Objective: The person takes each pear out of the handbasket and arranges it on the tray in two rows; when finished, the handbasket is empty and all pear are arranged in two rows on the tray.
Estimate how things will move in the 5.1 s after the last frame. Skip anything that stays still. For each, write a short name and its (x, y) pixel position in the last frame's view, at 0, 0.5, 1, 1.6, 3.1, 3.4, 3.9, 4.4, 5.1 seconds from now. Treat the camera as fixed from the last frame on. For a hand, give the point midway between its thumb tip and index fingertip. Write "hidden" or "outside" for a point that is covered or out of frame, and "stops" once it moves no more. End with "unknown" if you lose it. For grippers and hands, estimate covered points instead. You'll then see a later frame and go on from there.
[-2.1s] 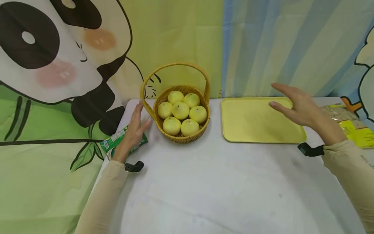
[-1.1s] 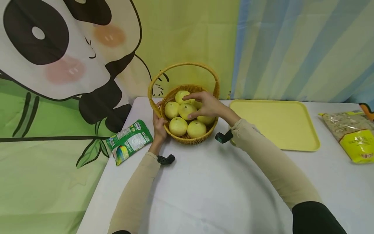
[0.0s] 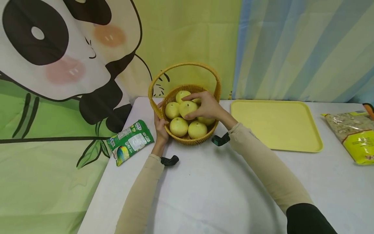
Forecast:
yellow-green pear: (188, 110) (202, 107) (235, 103) (245, 102) stops
right hand: (182, 108) (198, 104) (232, 98) (243, 97) (239, 95) (220, 108) (198, 117) stops

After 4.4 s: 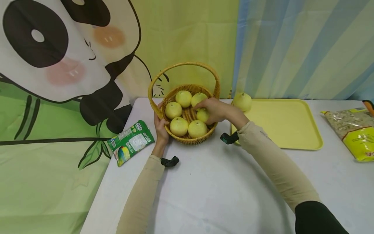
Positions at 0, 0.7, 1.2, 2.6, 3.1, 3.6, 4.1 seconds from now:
yellow-green pear: (204, 115) (203, 115) (203, 112) (256, 96) (265, 98) (264, 102) (262, 102)
right hand: (199, 116) (200, 116) (200, 112) (250, 93) (261, 94) (259, 98) (257, 98)

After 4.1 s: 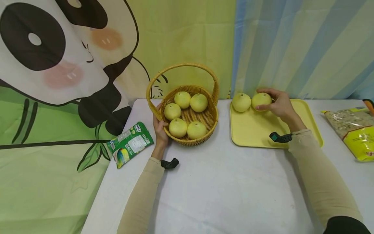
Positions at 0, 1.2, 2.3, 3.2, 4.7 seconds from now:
yellow-green pear: (196, 130) (196, 130) (196, 130) (196, 129) (264, 105)
right hand: (256, 99) (234, 93) (186, 120) (190, 130) (262, 101)

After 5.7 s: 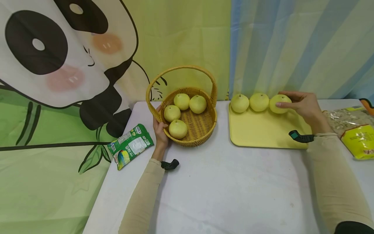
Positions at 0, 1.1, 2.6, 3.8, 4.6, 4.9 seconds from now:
yellow-green pear: (178, 129) (178, 129) (178, 129) (178, 129) (187, 122) (206, 112)
right hand: (279, 98) (283, 93) (191, 113) (173, 128) (182, 119) (204, 108)

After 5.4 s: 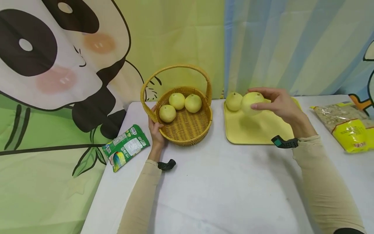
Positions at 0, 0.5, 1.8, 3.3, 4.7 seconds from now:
yellow-green pear: (252, 103) (295, 95) (295, 100) stops
right hand: (251, 98) (295, 90) (297, 90) (195, 104) (183, 103)

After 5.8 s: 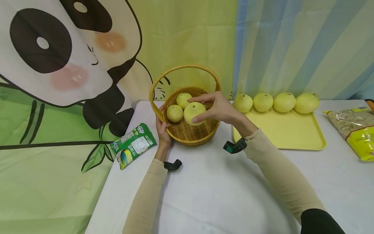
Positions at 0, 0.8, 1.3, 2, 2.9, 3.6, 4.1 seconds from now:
yellow-green pear: (195, 114) (242, 116) (244, 119) stops
right hand: (190, 111) (238, 112) (242, 114) (242, 114) (221, 110) (178, 105) (172, 111)

